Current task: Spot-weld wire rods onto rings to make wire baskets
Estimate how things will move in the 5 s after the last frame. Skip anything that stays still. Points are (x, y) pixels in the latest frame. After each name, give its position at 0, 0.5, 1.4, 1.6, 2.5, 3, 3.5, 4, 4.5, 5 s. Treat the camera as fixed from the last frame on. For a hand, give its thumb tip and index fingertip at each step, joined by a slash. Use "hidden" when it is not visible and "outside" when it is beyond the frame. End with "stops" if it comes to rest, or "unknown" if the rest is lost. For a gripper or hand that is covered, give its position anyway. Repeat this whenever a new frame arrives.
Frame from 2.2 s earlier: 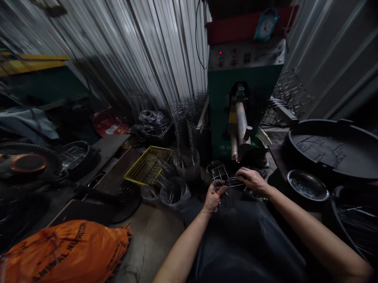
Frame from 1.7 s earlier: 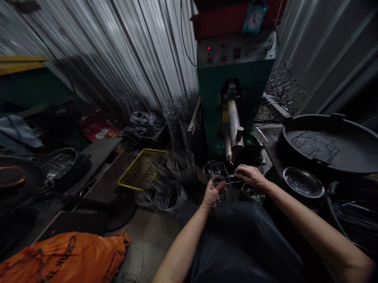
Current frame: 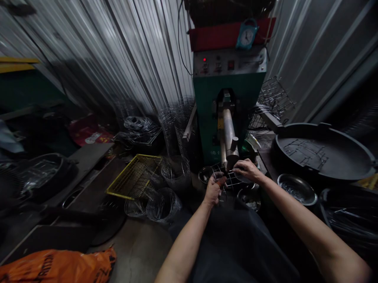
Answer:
round wire basket with arched handle: (224, 179) (227, 182) (228, 182) (228, 183) (228, 180) (229, 182) (222, 218) (226, 243) (221, 261) (212, 241)
left hand: (226, 177)/(223, 175) (224, 178)/(222, 174) (226, 182)/(223, 178) (226, 181)/(222, 178) (224, 174)/(221, 172) (224, 172)/(221, 172) (201, 214)/(203, 209) (195, 214)/(189, 193) (211, 200)/(215, 191) (199, 206)/(199, 195)
right hand: (233, 171)/(234, 171) (247, 171)/(246, 171) (240, 171)/(240, 170) (238, 169)/(238, 168) (235, 164)/(235, 163) (235, 163)/(236, 164) (263, 204)/(263, 189) (231, 213)/(230, 204) (224, 203)/(224, 197) (214, 201)/(212, 207)

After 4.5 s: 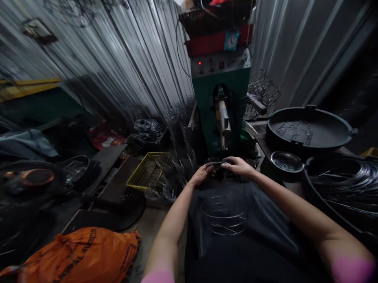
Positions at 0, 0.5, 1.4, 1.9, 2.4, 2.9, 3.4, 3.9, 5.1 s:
round wire basket with arched handle: (224, 203) (217, 194) (220, 203) stops
left hand: (214, 166)/(217, 163) (205, 175)/(205, 169) (211, 215)/(210, 213) (212, 219)/(210, 217) (212, 222)/(209, 220) (212, 220)/(209, 220) (202, 200)/(200, 189) (205, 166)/(215, 173) (208, 172)/(216, 173)
right hand: (222, 164)/(222, 162) (216, 166)/(214, 169) (230, 163)/(222, 167) (221, 184)/(216, 186) (224, 199)/(214, 200) (224, 207)/(213, 195) (214, 207)/(208, 209) (228, 184)/(227, 186) (227, 187)/(226, 191)

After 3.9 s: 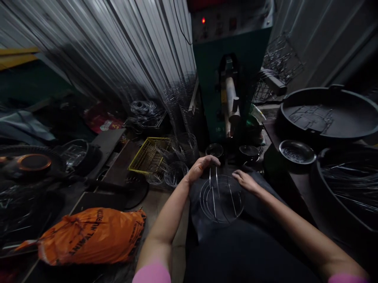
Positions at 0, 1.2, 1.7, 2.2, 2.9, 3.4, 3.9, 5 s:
round wire basket with arched handle: (221, 197) (221, 195) (224, 187) (228, 191) (230, 199) (231, 200) (236, 186) (239, 175)
left hand: (209, 158)/(219, 166) (211, 163)/(220, 165) (219, 152)/(221, 150) (215, 152)/(217, 149) (212, 164)/(213, 161) (214, 163)/(215, 162) (221, 149)/(226, 147) (222, 143)/(226, 141)
right hand: (232, 175)/(231, 177) (230, 178)/(228, 181) (244, 159)/(235, 154) unknown

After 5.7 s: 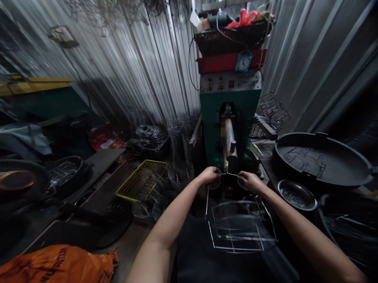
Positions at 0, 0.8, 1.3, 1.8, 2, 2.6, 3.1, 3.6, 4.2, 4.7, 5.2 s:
round wire basket with arched handle: (239, 217) (231, 259) (235, 248) (234, 231) (232, 226) (233, 220) stops
left hand: (220, 176)/(221, 177) (212, 200)/(215, 195) (219, 192)/(221, 192) (219, 182)/(220, 182) (219, 179)/(220, 179) (219, 176)/(221, 176) (220, 176)/(221, 177) (219, 176)/(221, 176) (195, 221)/(202, 242) (202, 235)/(210, 237) (205, 236)/(205, 237)
right hand: (238, 177)/(237, 179) (240, 198)/(236, 193) (240, 192)/(239, 195) (237, 182)/(236, 185) (237, 180)/(236, 183) (237, 177)/(236, 179) (236, 177)/(236, 180) (238, 176)/(240, 182) (246, 185)/(244, 189) stops

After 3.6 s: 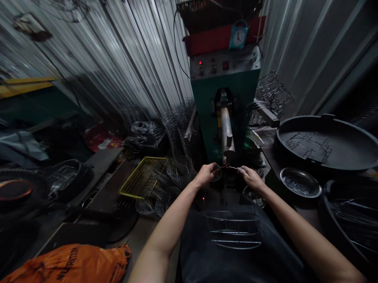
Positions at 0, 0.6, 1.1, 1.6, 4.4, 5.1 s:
round wire basket with arched handle: (233, 216) (233, 215) (233, 215) (232, 215) (211, 212) (215, 222)
left hand: (218, 171)/(220, 171) (195, 218)/(204, 238) (204, 232)/(211, 234) (207, 233)/(207, 234) (208, 219)/(210, 218) (208, 226)/(208, 222)
right hand: (238, 169)/(240, 175) (247, 178)/(244, 182) (247, 179)/(247, 182) (246, 178)/(246, 182) (296, 187)/(299, 188) (235, 208)/(235, 213)

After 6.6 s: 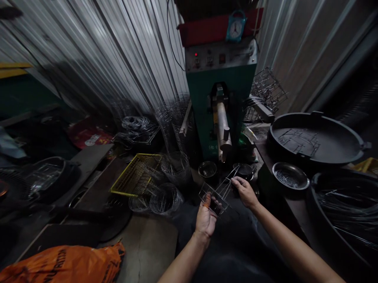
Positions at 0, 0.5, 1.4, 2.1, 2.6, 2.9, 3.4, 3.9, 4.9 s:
round wire basket with arched handle: (217, 196) (218, 190) (215, 181) (216, 180) (216, 180) (215, 180) (214, 180) (212, 179) (210, 178)
left hand: (210, 193)/(210, 194) (211, 188)/(210, 188) (207, 177)/(206, 180) (207, 174)/(206, 177) (206, 172)/(207, 176) (206, 172)/(207, 176) (206, 171)/(206, 174) (202, 169)/(201, 170) (201, 166)/(201, 167)
right hand: (232, 179)/(233, 185) (232, 173)/(234, 180) (229, 165)/(229, 170) (228, 162)/(229, 167) (230, 162)/(227, 160) (230, 162)/(228, 162) (231, 161)/(229, 162) (228, 159)/(225, 160) (227, 160)/(227, 158)

